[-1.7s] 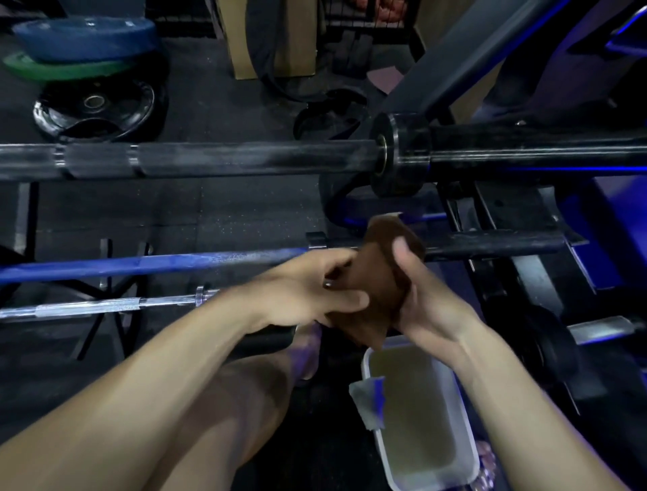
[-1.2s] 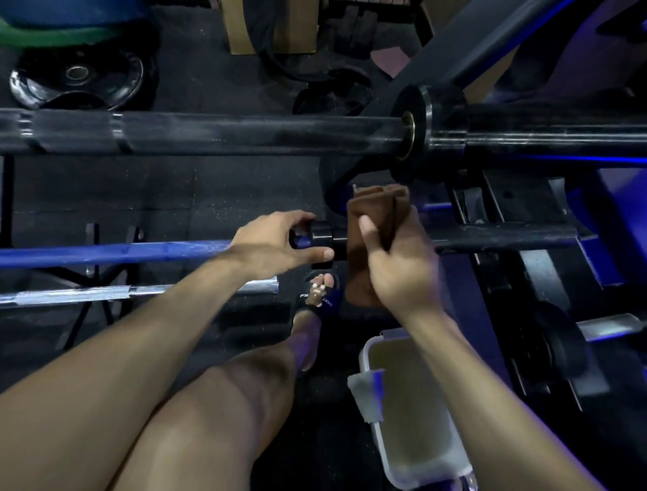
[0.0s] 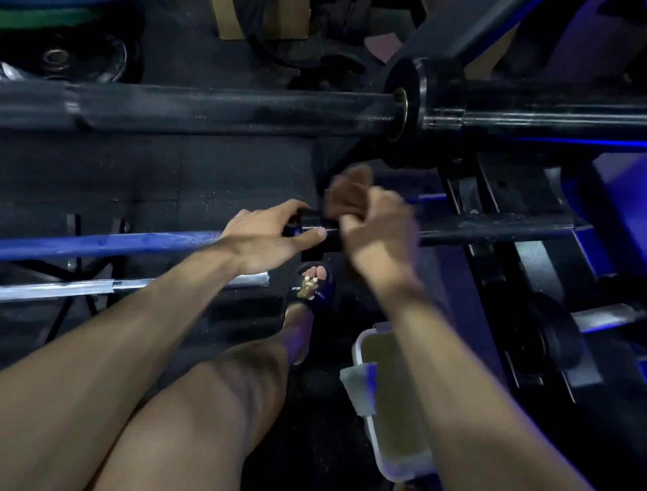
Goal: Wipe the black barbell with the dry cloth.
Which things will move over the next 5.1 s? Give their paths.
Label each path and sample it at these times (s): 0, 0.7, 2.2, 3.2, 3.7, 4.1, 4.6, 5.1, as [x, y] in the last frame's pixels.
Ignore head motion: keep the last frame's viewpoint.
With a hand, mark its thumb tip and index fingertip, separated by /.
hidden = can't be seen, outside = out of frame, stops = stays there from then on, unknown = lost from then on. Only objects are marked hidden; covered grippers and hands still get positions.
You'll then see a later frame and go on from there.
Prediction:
brown cloth: [349, 197] [323, 193] [359, 194] [433, 205] [452, 201] [422, 197] [454, 195] [498, 200]
left hand: [325, 226]/[312, 213] [318, 232]/[303, 219] [327, 244]/[307, 212] [386, 236]/[373, 217] [386, 252]/[374, 216] [388, 246]/[373, 214] [387, 236]/[379, 213] [388, 244]/[382, 213]
right hand: [348, 212]/[357, 204] [325, 205]/[338, 201] [368, 215]/[377, 200] [447, 215]/[450, 195] [465, 208]/[459, 194] [434, 207]/[432, 192] [461, 164]/[454, 162] [518, 209]/[516, 198]

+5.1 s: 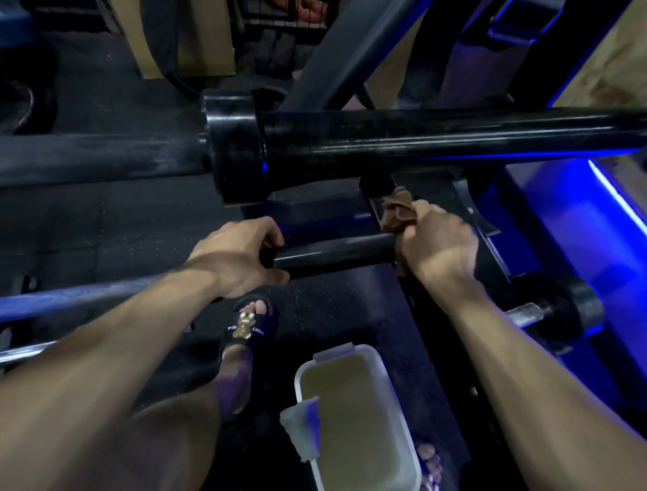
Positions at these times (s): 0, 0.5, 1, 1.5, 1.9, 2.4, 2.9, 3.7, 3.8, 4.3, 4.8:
brown cloth: [399, 218] [395, 212] [276, 246] [328, 265] [283, 277] [296, 283] [299, 273] [376, 260] [355, 260] [408, 234] [402, 231]
left hand: [289, 275]/[281, 244] [289, 284]/[285, 242] [265, 277]/[270, 244] [266, 283]/[273, 245] [267, 284]/[272, 248] [267, 289]/[273, 244] [271, 292]/[274, 245] [297, 257]/[279, 259] [293, 246]/[281, 255] [298, 267]/[281, 243] [298, 280]/[286, 241]
right hand: [416, 225]/[416, 214] [411, 221]/[406, 205] [316, 262]/[290, 222] [336, 224]/[322, 221] [286, 259]/[286, 232] [290, 252]/[302, 234] [284, 270]/[296, 237] [396, 222]/[392, 221] [362, 223]/[362, 222] [348, 233]/[348, 232] [348, 232]/[349, 238]

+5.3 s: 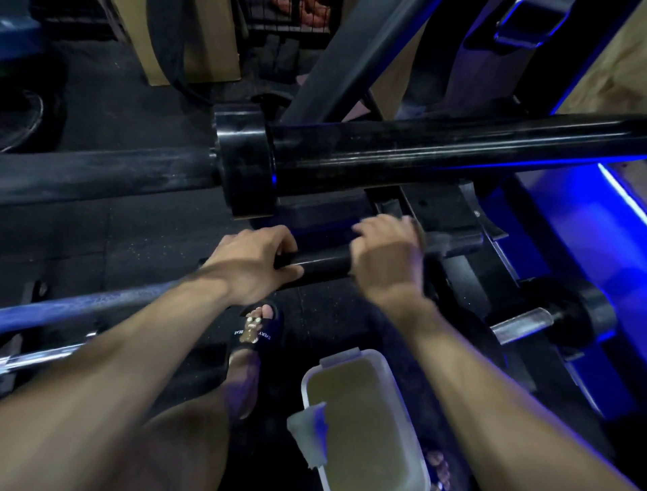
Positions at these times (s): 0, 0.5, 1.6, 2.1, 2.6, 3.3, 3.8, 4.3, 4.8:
brown cloth: [418, 238] [433, 234] [371, 236] [423, 237] [448, 234] [416, 260] [427, 253] [421, 249] [413, 250]
left hand: [302, 266]/[293, 248] [314, 279]/[307, 239] [312, 275]/[305, 238] [317, 278]/[314, 243] [342, 260]/[331, 236] [343, 281]/[334, 242] [359, 263]/[341, 240] [355, 274]/[341, 242] [345, 278]/[341, 244]
right hand: [360, 235]/[357, 237] [376, 235]/[375, 234] [324, 251]/[322, 249] [373, 257]/[368, 228] [393, 246]/[391, 226] [425, 234]/[422, 230] [440, 218]/[429, 212] [434, 216]/[430, 223] [430, 219]/[423, 228]

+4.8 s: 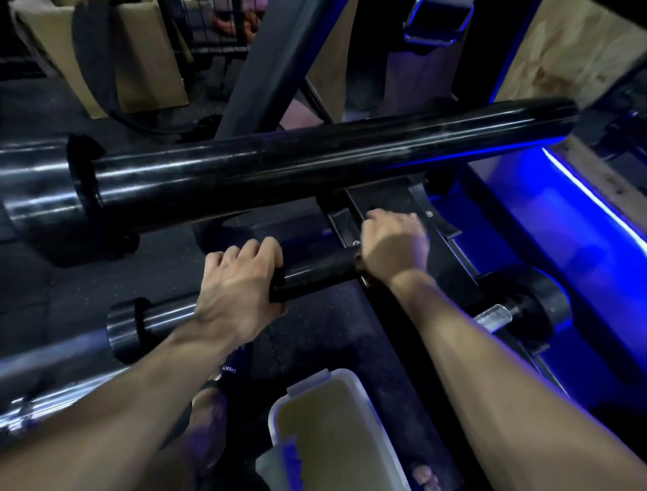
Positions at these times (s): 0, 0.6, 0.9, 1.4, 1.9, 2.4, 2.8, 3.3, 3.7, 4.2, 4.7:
brown cloth: [362, 261] [381, 258] [377, 262] [373, 253] [366, 265] [375, 264] [341, 273] [341, 276] [301, 285] [288, 283] [332, 271]
left hand: [287, 303]/[276, 267] [297, 282]/[290, 251] [296, 287]/[289, 250] [299, 291]/[289, 252] [301, 301]/[290, 252] [288, 279]/[273, 261] [295, 284]/[276, 253] [280, 281]/[263, 272] [288, 304]/[267, 259] [280, 293]/[262, 265] [280, 276]/[271, 271]
right hand: [372, 227]/[370, 236] [403, 222]/[409, 218] [391, 230]/[394, 216] [382, 233]/[379, 218] [373, 231]/[365, 219] [381, 226]/[377, 214] [345, 241]/[338, 234] [343, 237]/[340, 233] [305, 271]/[306, 258] [291, 265]/[289, 265] [335, 247]/[339, 253]

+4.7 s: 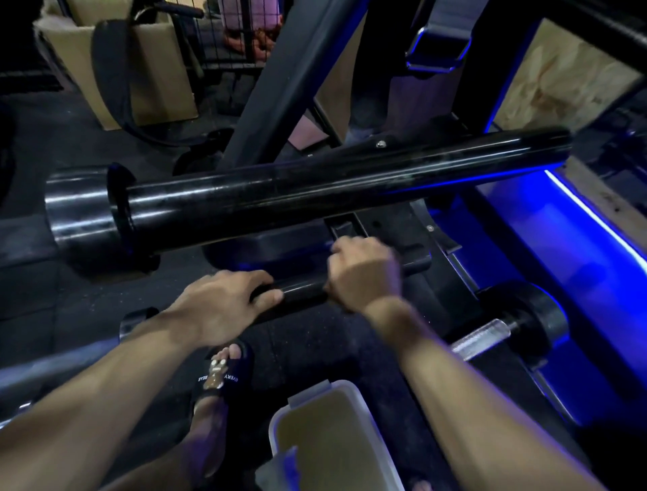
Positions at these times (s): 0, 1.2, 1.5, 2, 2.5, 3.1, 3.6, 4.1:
brown cloth: [335, 283] [394, 272] [308, 295] [347, 281] [113, 332] outside hidden hidden
left hand: [284, 288]/[275, 283] [282, 302]/[271, 274] [285, 321]/[278, 261] [162, 274]/[161, 267] outside/[44, 332] outside unknown
right hand: [337, 260]/[342, 266] [394, 238]/[390, 241] [313, 268]/[315, 268] [346, 253]/[347, 246] [112, 291]/[95, 273] [155, 485]/[107, 467] unknown

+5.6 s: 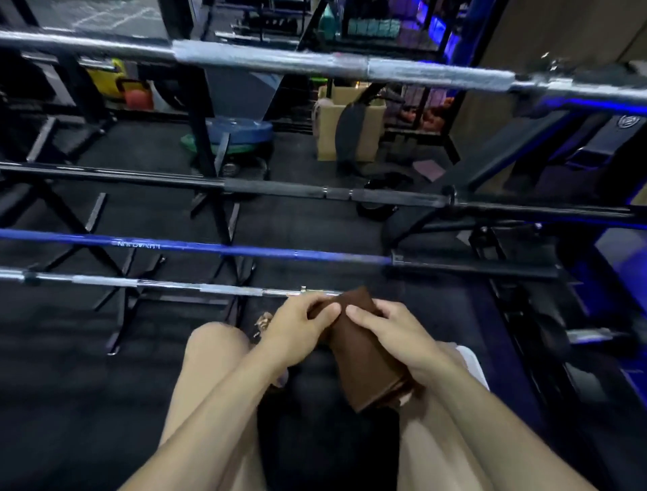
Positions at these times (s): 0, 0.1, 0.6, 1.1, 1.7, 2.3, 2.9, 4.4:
brown cloth: [368, 352] [372, 331] [374, 260] [373, 246] [331, 266] [348, 266] [337, 255] [342, 251]
left hand: [338, 305]/[341, 306] [343, 297]/[345, 294] [312, 269]/[315, 271] [294, 255]/[293, 249] [281, 250]/[282, 243] stops
right hand: [347, 306]/[342, 310] [360, 292]/[357, 301] [372, 238]/[379, 244] [368, 239]/[379, 230] [331, 246]/[338, 243] [347, 248]/[353, 240] [328, 260]/[334, 245] [340, 254]/[346, 251]

